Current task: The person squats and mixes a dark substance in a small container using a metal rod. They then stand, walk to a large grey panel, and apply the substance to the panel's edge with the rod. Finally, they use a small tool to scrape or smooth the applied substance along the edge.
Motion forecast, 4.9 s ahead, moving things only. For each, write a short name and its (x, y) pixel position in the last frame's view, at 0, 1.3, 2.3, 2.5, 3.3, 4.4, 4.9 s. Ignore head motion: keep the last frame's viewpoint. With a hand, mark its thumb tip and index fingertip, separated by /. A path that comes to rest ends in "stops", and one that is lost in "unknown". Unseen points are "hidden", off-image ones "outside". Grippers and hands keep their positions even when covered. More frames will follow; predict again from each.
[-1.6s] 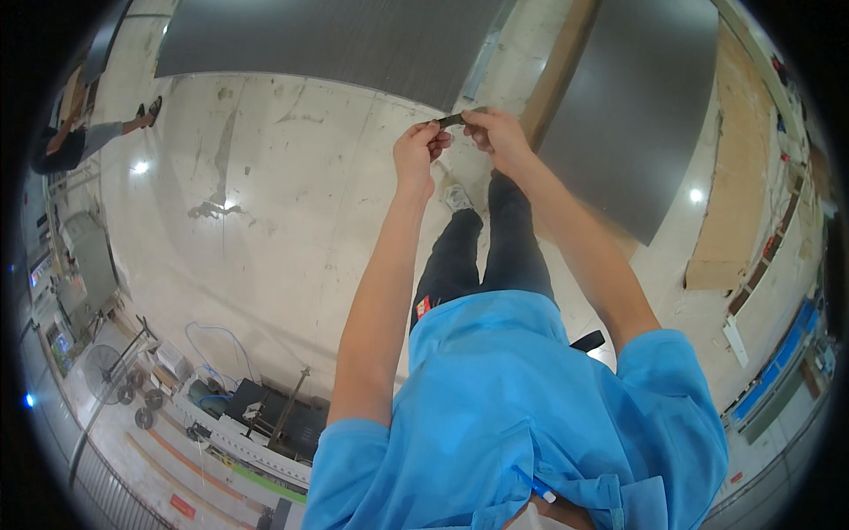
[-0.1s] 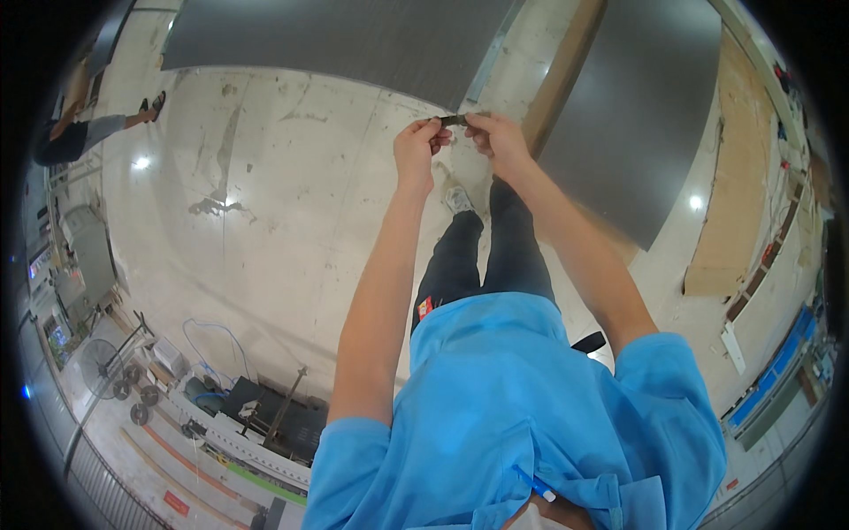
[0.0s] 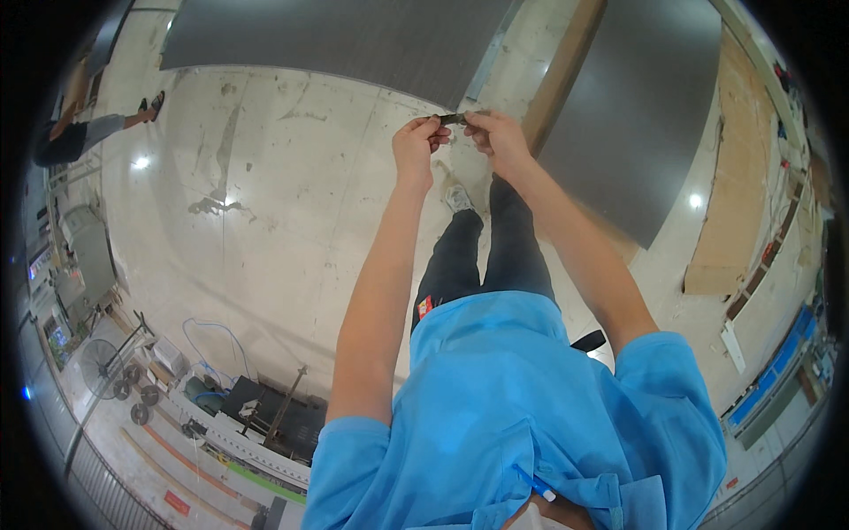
small flat metal scraper blade: (452, 119) (594, 147) (514, 144) (522, 162) (461, 190) (338, 191) (331, 120)
left hand: (436, 117)/(442, 121) (492, 34)/(498, 8) (411, 115)/(452, 110) (405, 113)/(448, 105) (373, 64)/(408, 66) (197, 75)/(211, 51) (231, 77)/(248, 53)
right hand: (466, 113)/(468, 117) (595, 137)/(584, 138) (517, 160)/(519, 151) (516, 173)/(515, 164) (450, 192)/(450, 186) (327, 189)/(329, 187) (315, 129)/(328, 126)

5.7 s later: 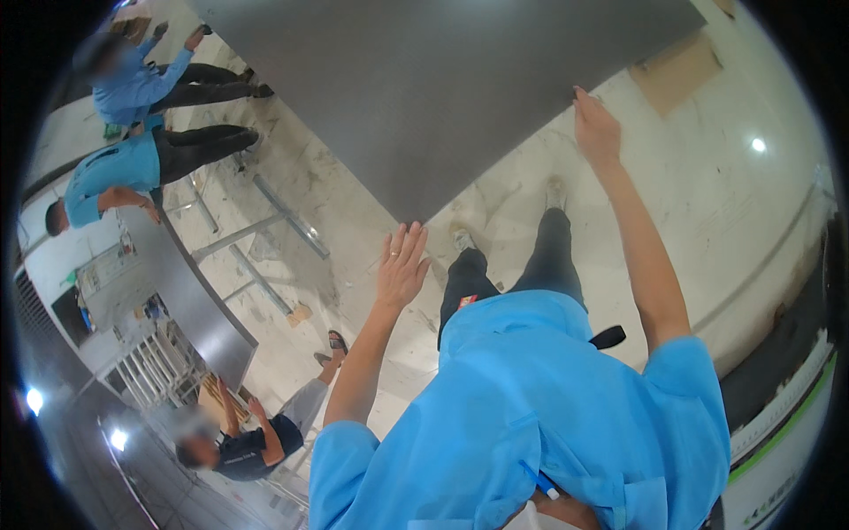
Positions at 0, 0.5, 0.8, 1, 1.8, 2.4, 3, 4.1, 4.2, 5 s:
small flat metal scraper blade: (577, 94) (444, 202) (520, 131) (433, 204) (405, 233) (579, 81) (491, 140) (456, 222) (484, 216) (664, 17)
left hand: (428, 261)/(422, 229) (392, 299)/(389, 273) (383, 301)/(377, 276) (384, 301)/(379, 278) (374, 296)/(370, 274) (383, 273)/(381, 252) (382, 267)/(380, 249) (388, 193)/(392, 168) (412, 189)/(422, 164) (601, 62)/(616, 47)
right hand: (577, 103)/(576, 88) (463, 205)/(454, 185) (520, 146)/(517, 125) (446, 219)/(438, 198) (426, 232)/(415, 213) (571, 90)/(575, 77) (507, 153)/(497, 135) (456, 235)/(453, 224) (479, 226)/(480, 216) (666, 18)/(665, 13)

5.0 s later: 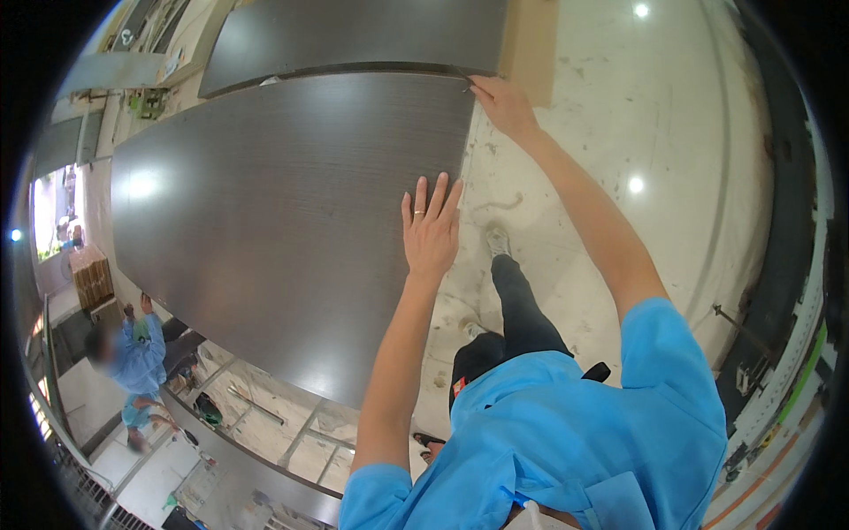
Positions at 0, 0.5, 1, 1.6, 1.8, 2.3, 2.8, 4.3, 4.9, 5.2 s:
small flat metal scraper blade: (472, 82) (467, 106) (425, 298) (609, 217) (625, 191) (556, 37) (435, 47) (328, 99) (388, 101) (442, 102)
left hand: (455, 210)/(456, 181) (404, 346)/(393, 324) (373, 378)/(356, 361) (433, 250)/(428, 222) unknown
right hand: (474, 84)/(470, 74) (469, 110)/(461, 101) (440, 311)/(421, 296) (601, 221)/(594, 227) (622, 187)/(617, 190) (549, 39)/(554, 49) (439, 54)/(446, 59) (344, 94)/(323, 102) (403, 97)/(382, 106) (454, 95)/(443, 107)

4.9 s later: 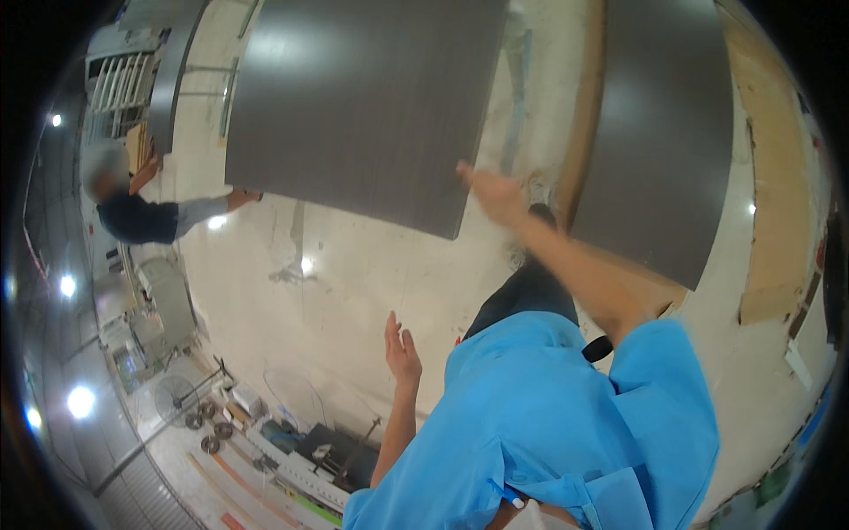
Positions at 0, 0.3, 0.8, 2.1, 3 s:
small flat metal scraper blade: (464, 168) (457, 220) outside (490, 61) outside
left hand: (406, 328)/(393, 311) (414, 268)/(401, 244) (483, 90)/(484, 67) (398, 94)/(380, 80) (394, 102)/(377, 89)
right hand: (469, 182)/(456, 163) (462, 232)/(452, 220) outside (502, 70)/(482, 51) outside

